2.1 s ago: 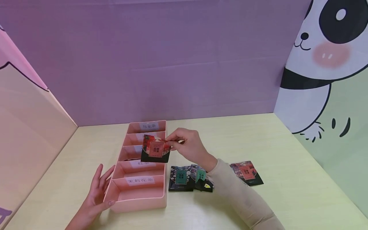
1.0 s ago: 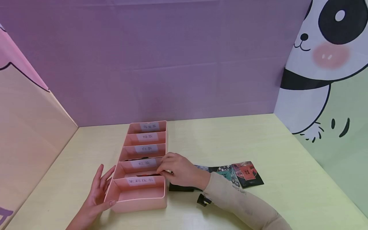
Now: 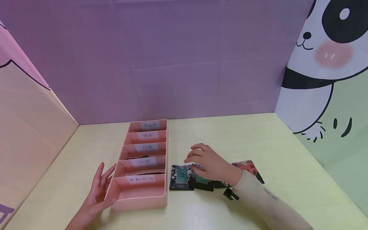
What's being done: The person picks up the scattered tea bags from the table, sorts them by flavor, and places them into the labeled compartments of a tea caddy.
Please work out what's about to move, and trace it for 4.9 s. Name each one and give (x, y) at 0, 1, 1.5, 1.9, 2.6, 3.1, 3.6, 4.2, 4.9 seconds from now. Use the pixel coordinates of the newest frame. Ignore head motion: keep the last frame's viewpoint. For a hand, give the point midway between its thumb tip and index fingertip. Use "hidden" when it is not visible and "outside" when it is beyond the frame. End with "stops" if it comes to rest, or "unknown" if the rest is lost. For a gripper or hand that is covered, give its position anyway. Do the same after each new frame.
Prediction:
red floral tea bag: (249, 168) (249, 168) (249, 172) (251, 168) (249, 164) (246, 158) (229, 149) (190, 148) (141, 162)
right hand: (184, 164) (234, 157) (241, 165) (243, 162) (246, 154) (243, 148) (228, 139) (192, 136) (145, 152)

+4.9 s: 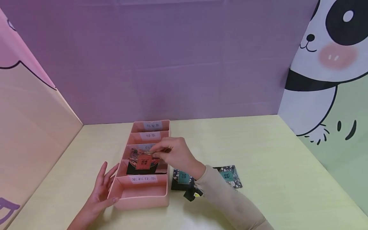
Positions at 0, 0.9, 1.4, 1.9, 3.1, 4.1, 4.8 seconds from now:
red floral tea bag: (143, 162) (137, 173) (135, 172) (142, 171) stops
teal tea bag with white flowers: (227, 176) (227, 176) (227, 176) (227, 176) (227, 176) (227, 175) (226, 167)
right hand: (148, 152) (142, 172) (140, 176) (151, 172) (214, 158) (227, 167) (225, 154)

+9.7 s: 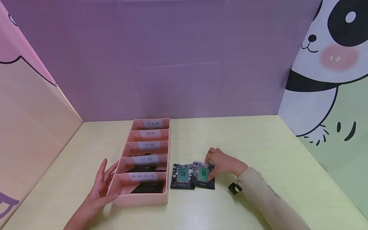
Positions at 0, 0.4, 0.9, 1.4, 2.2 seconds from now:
green tea bag with purple pattern: (204, 175) (203, 171) (205, 155) (204, 151) hidden
right hand: (201, 170) (203, 164) (206, 146) (206, 141) unknown

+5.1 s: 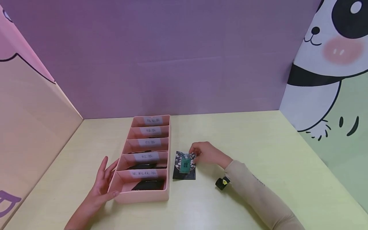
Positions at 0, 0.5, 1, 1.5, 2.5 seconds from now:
teal tea bag with white flowers: (185, 165) (192, 154) (184, 144) (154, 146) hidden
right hand: (187, 157) (192, 142) (188, 134) (165, 137) unknown

